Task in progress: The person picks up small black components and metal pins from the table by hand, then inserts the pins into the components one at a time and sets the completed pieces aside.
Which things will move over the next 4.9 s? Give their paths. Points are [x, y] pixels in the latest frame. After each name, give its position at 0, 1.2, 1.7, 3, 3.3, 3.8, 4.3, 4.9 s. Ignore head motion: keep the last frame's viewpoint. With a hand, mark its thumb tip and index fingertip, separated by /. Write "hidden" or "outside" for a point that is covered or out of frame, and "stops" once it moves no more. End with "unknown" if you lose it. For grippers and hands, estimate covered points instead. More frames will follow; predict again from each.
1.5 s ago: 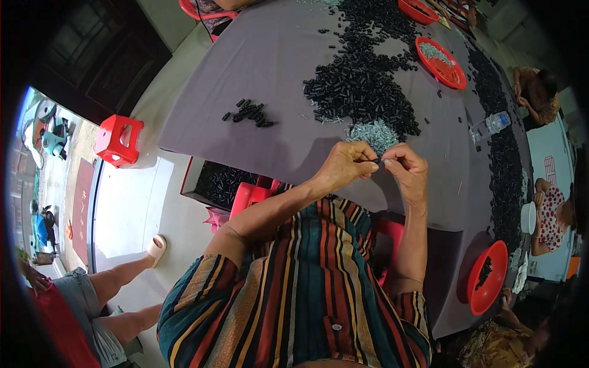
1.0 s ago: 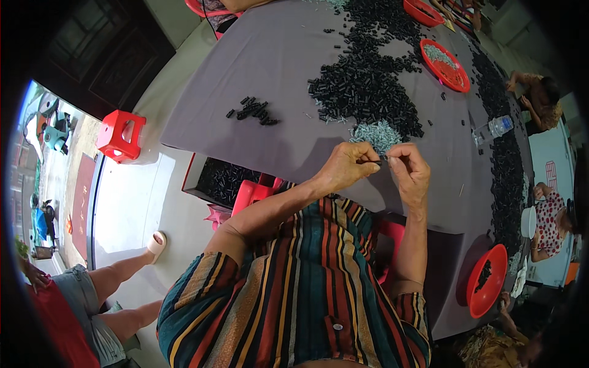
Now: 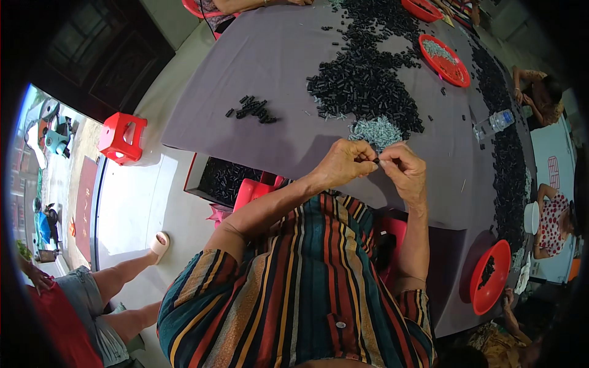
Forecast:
small black plastic tube: [375, 160] [349, 119] [362, 140] [379, 159] [375, 152] [371, 150] stops
left hand: [375, 163]/[373, 162] [347, 119]/[346, 120] [361, 141]/[359, 141] [377, 159]/[379, 155] [374, 154]/[372, 153] [370, 151]/[367, 150] [368, 147]/[363, 146] [367, 147]/[363, 147]
right hand: [384, 160]/[384, 156] [393, 154]/[398, 150] [391, 152]/[394, 149] [398, 151]/[396, 148] [395, 148]/[397, 149] [426, 130]/[430, 126] [429, 131]/[432, 129] [437, 139]/[440, 133]

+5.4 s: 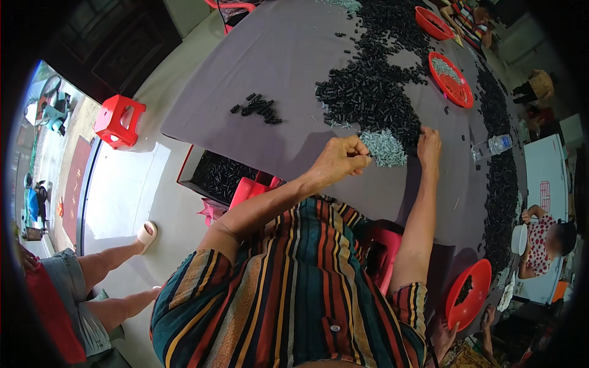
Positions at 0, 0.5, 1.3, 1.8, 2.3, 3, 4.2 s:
small black plastic tube: [369, 155] hidden hidden [367, 153] [370, 156] [373, 157] [378, 164]
small black plastic cap: hidden hidden hidden hidden [424, 134] [388, 153] [383, 162]
right hand: [422, 132]/[423, 127] [427, 141]/[430, 140] [430, 146]/[431, 143] [428, 139]/[431, 138] [425, 133]/[427, 134] [394, 150]/[394, 144] [384, 162]/[388, 159]

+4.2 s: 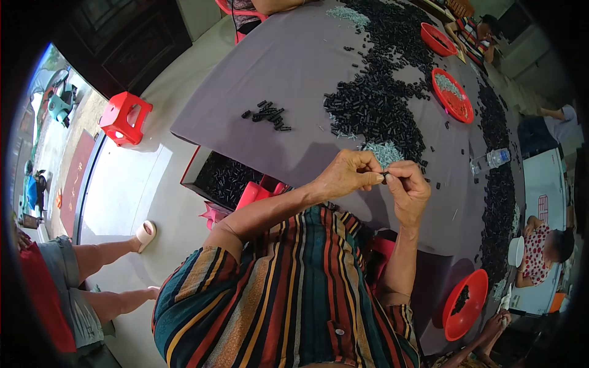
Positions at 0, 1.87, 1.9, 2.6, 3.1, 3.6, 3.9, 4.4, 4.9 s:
small black plastic tube: [382, 174] hidden hidden [331, 141] hidden hidden hidden hidden hidden
small black plastic tube: hidden hidden hidden hidden hidden hidden hidden [348, 125] [366, 165]
left hand: [380, 174]/[376, 174] [366, 174]/[363, 176] [365, 174]/[362, 175] [326, 140]/[323, 137] [259, 106]/[256, 104] [299, 106]/[298, 104] [331, 104]/[333, 103] [345, 125]/[345, 121] [365, 165]/[361, 160]
right hand: [388, 172]/[391, 170] [356, 171]/[371, 180] [355, 171]/[370, 180] [432, 147]/[436, 147] [441, 170]/[441, 170] [439, 171]/[439, 172] [435, 172]/[436, 173] [438, 179]/[439, 177] [431, 179]/[434, 176]

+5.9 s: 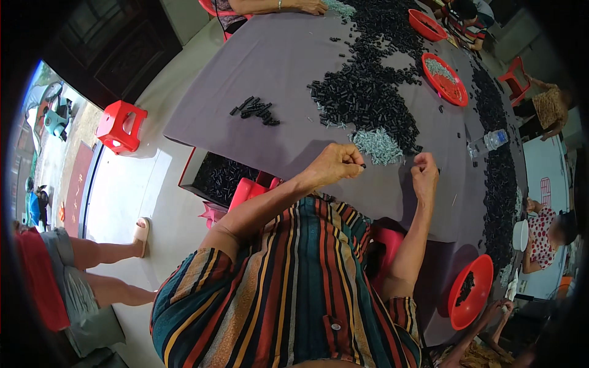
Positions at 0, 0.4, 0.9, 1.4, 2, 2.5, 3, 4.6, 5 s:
small black plastic tube: [363, 166] [361, 164] [372, 170] [373, 169] [369, 162] [372, 169] [372, 170] [375, 177] [375, 177]
thin metal pin: hidden [397, 166] [393, 162] [382, 170] [377, 165] [376, 170] hidden hidden hidden
small black plastic cap: hidden hidden hidden hidden [430, 175] [430, 175] hidden [379, 176] [379, 177]
left hand: [360, 167]/[359, 165] [359, 166]/[360, 163] [369, 172]/[371, 167] [371, 172]/[373, 165] [370, 165]/[371, 160] [369, 171]/[371, 167] [369, 171]/[369, 168] [372, 178]/[372, 175] [372, 178]/[371, 174]
right hand: [415, 163]/[416, 160] [402, 164]/[403, 162] [394, 157]/[397, 157] [386, 168]/[391, 163] [382, 164]/[384, 158] [380, 168]/[383, 163] [428, 165]/[430, 163] [382, 173]/[383, 170] [382, 174]/[382, 171]

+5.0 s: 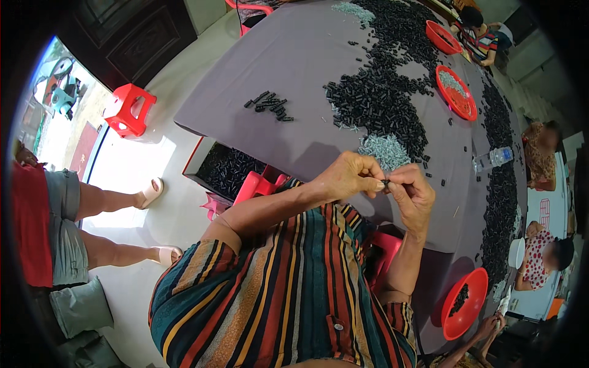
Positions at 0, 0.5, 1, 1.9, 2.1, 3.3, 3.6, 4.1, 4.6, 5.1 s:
small black plastic tube: [384, 182] [385, 179] [383, 186] [384, 177] [385, 178] [364, 156] [360, 152] hidden hidden hidden
small black plastic component: [428, 175] [428, 175] [428, 175] [428, 175] [428, 175] [428, 175] [417, 171] [396, 166] [373, 160] [372, 189]
left hand: [381, 182]/[380, 179] [382, 182]/[380, 177] [380, 186]/[379, 186] [381, 180]/[380, 178] [381, 180]/[380, 179] [364, 170]/[362, 173] [356, 154]/[354, 153] [273, 95]/[271, 93] [369, 157]/[364, 157] [381, 188]/[383, 179]
right hand: [392, 180]/[392, 177] [395, 176]/[393, 172] [388, 184]/[390, 182] [392, 176]/[391, 171] [393, 177]/[391, 171] [356, 168]/[369, 176] [412, 160]/[414, 160] [430, 172]/[433, 171] [373, 160]/[376, 155] [329, 123]/[328, 116]

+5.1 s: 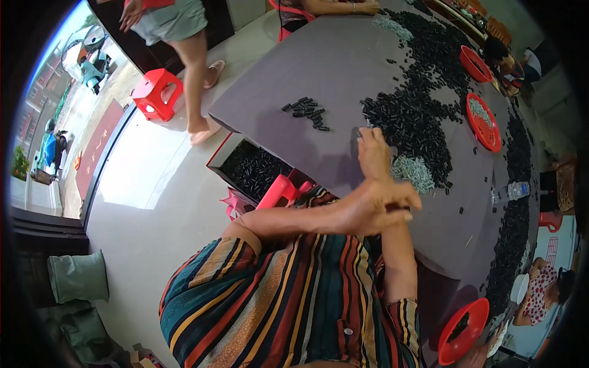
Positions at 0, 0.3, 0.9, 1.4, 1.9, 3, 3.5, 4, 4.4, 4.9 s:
small black plastic component: [405, 209] [407, 204] [405, 175] [401, 180] [412, 183] [413, 188] [411, 192] [410, 192] [414, 184] [413, 192]
left hand: [409, 209]/[412, 201] [409, 209]/[412, 205] [401, 173]/[404, 172] [397, 179]/[398, 175] [405, 176]/[405, 183] [409, 191]/[404, 189] [407, 196]/[403, 190] [403, 195]/[403, 190] [407, 184]/[412, 180] [404, 190]/[403, 187]
right hand: [364, 138]/[363, 132] [359, 135]/[359, 130] [410, 170]/[407, 167] [406, 179]/[410, 179] [423, 180]/[422, 176] [423, 185]/[423, 181] [413, 190]/[415, 186] [411, 191]/[413, 185] [420, 187]/[422, 181] [414, 191]/[417, 184]

